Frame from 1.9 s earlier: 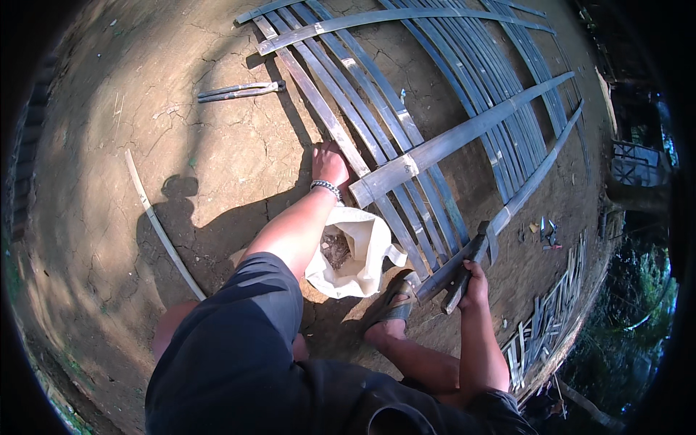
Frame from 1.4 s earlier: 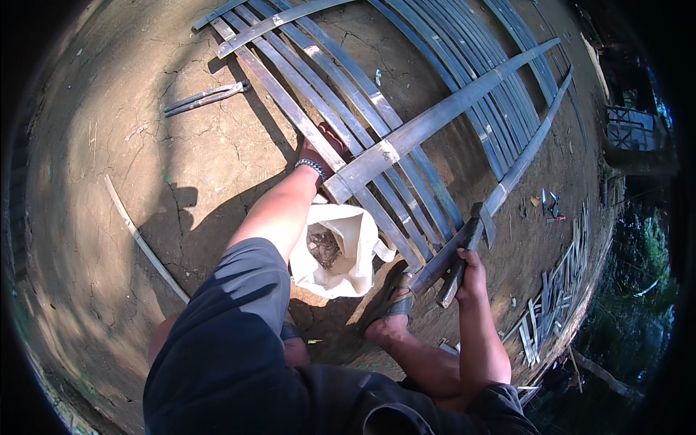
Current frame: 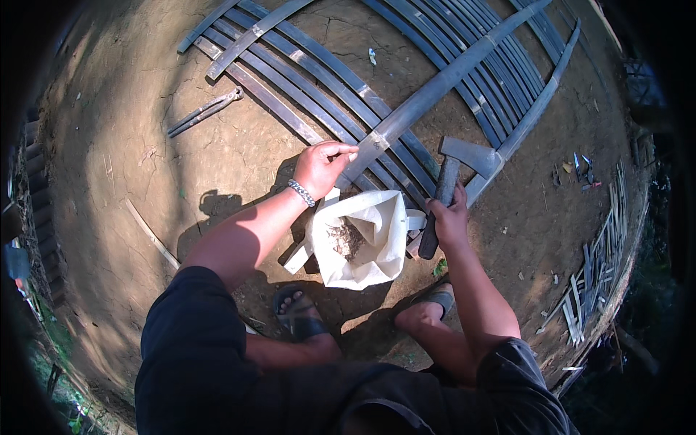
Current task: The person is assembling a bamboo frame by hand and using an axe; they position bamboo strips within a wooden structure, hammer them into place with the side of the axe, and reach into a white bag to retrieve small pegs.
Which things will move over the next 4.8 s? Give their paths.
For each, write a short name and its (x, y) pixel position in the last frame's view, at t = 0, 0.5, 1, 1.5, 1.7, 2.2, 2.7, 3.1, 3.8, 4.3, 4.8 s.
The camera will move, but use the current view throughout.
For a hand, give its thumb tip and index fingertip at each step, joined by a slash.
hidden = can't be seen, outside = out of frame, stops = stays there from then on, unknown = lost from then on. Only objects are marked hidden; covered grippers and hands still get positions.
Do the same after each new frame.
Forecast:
axe with wooden handle: (448, 185) (420, 178) (408, 169) (389, 176) (395, 177) (399, 171) (419, 183) (394, 179) (415, 182) (408, 185) (383, 195)
left hand: (349, 157)/(352, 151) (356, 154)/(355, 151) (355, 157)/(355, 154) (358, 161)/(356, 158) (357, 161)/(357, 158) (353, 160)/(352, 140) (346, 154)/(340, 129) (346, 157)/(340, 130) (369, 157)/(361, 148) (362, 157)/(358, 142) (342, 157)/(341, 134)
right hand: (430, 201)/(443, 181) (403, 206)/(414, 180) (398, 201)/(412, 178) (399, 196)/(396, 162) (402, 195)/(401, 162) (401, 194)/(401, 163) (403, 196)/(405, 168) (403, 195)/(403, 169) (401, 204)/(416, 179) (396, 207)/(401, 189) (371, 191)/(367, 197)

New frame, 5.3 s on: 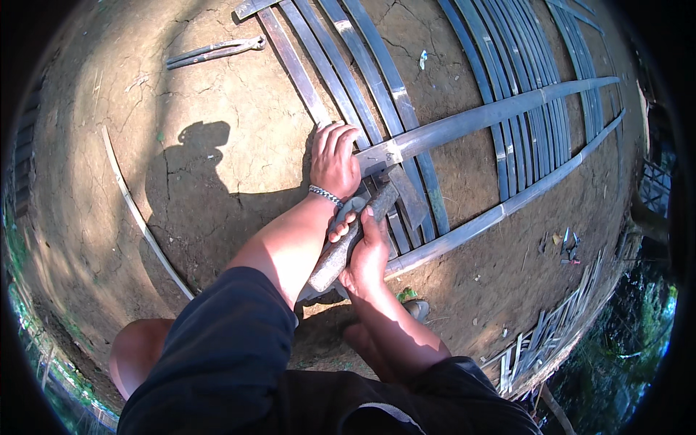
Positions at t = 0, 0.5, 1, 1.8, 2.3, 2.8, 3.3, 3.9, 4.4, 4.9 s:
axe with wooden handle: (376, 209) (411, 197) (401, 196) (432, 218) (416, 196) (397, 174) (490, 283) (457, 260) stops
left hand: (348, 155)/(357, 130) (346, 152)/(354, 126) (350, 149)/(356, 124) (350, 151)/(356, 126) (351, 149)/(356, 125) (346, 150)/(350, 121) (311, 154)/(302, 135) (317, 240)/(318, 231) (317, 237)/(315, 234) (319, 256)/(317, 252)
right hand: (366, 205)/(356, 211) (389, 221)/(411, 193) (386, 213)/(398, 193) (393, 219)/(403, 202) (393, 211)/(404, 184) (397, 208)/(407, 178) (484, 305)/(495, 281) (445, 276)/(456, 260) stops

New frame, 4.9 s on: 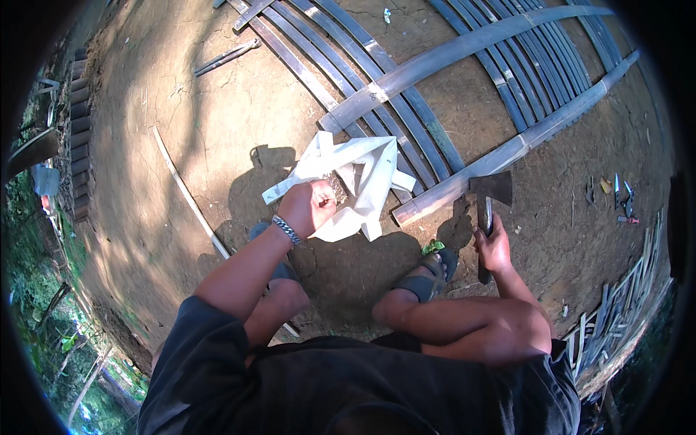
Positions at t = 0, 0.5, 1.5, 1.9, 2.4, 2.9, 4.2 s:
axe with wooden handle: (487, 210) (489, 217) (493, 247) (477, 184) (416, 136) (396, 128) (401, 121)
small nail: (328, 202) (354, 137) (371, 100) (373, 100) (376, 98) (374, 98) hidden
left hand: (329, 202)/(328, 198) (349, 137)/(353, 130) (368, 101)/(367, 100) (369, 101)/(367, 99) (371, 102)/(371, 100) (371, 106)/(368, 103) (332, 94)/(316, 77)
right hand: (476, 230)/(486, 210) (476, 234)/(485, 218) (480, 268)/(491, 250) (462, 210)/(477, 185) (395, 157)/(416, 139) (392, 148)/(403, 116) (397, 143)/(403, 113)

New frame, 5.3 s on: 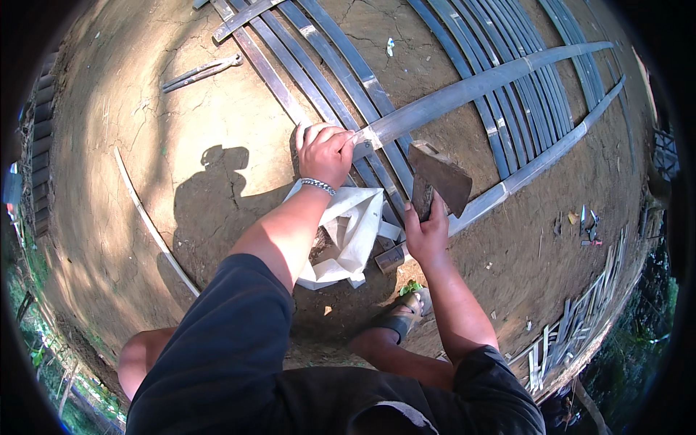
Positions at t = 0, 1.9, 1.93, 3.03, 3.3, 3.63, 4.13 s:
axe with wooden handle: (431, 190) (404, 212) (404, 212) (384, 177) (384, 176) (392, 176) (400, 172)
small nail: (356, 137) (359, 140) (360, 140) (364, 142) (364, 142) (369, 143) hidden
left hand: (352, 140)/(352, 133) (355, 142)/(355, 139) (356, 143)/(355, 139) (358, 151)/(360, 144) (359, 149)/(361, 144) (363, 146)/(362, 144) (365, 148)/(359, 148)
right hand: (410, 204)/(418, 192) (386, 232)/(406, 208) (386, 232)/(407, 208) (379, 202)/(392, 170) (382, 201)/(394, 171) (388, 200)/(400, 172) (386, 196)/(396, 174)

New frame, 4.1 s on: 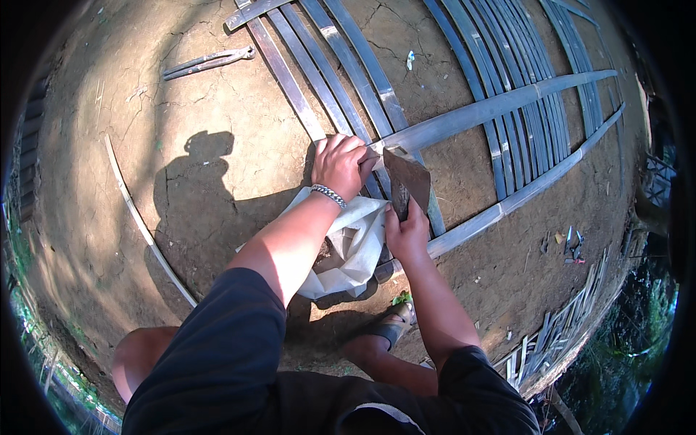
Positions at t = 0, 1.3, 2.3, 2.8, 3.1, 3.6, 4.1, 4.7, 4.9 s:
axe with wooden handle: (405, 187) (424, 212) (404, 186) (400, 182) (440, 210) (393, 178) (412, 170) (471, 284) (467, 312)
left hand: (372, 159)/(366, 159) (359, 152)/(366, 133) (364, 151)/(368, 134) (359, 149)/(361, 130) (354, 149)/(359, 126) (348, 151)/(352, 125) (320, 134)/(294, 119) (307, 162)/(301, 150) (329, 228)/(331, 220)
right hand: (389, 209)/(400, 188) (395, 214)/(408, 185) (394, 209)/(406, 184) (394, 206)/(405, 184) (398, 203)/(407, 192) (390, 207)/(402, 188) (405, 201)/(420, 175) (460, 306)/(469, 287) (456, 332)/(466, 316)

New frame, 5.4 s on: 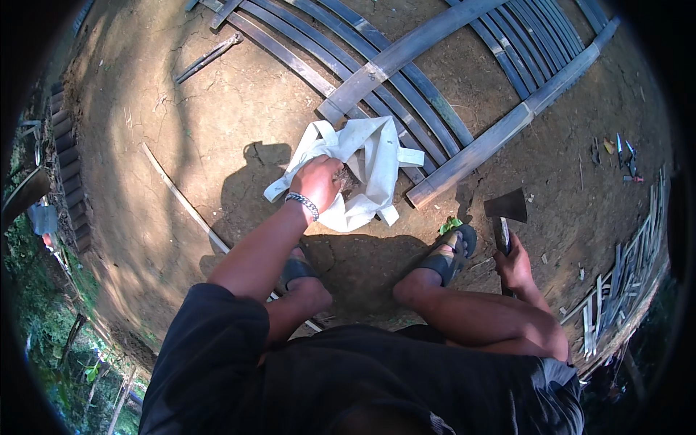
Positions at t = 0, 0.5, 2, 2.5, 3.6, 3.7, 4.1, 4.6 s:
axe with wooden handle: (503, 226) (497, 219) (500, 246) (497, 252) (419, 94) (419, 99) (411, 95) (422, 87)
left hand: (339, 181)/(339, 168) (335, 174)/(335, 172) (372, 71)/(372, 65) (375, 67)/(372, 63) (379, 75)/(378, 74) (381, 75)/(380, 74) (380, 73)/(379, 72) (382, 78)/(378, 72)
right hand: (497, 254)/(505, 232) (494, 246)/(501, 223) (493, 272)/(500, 254) (491, 276)/(498, 261) (409, 118)/(422, 83) (408, 119)/(421, 85) (411, 118)/(419, 82) (414, 112)/(422, 87)

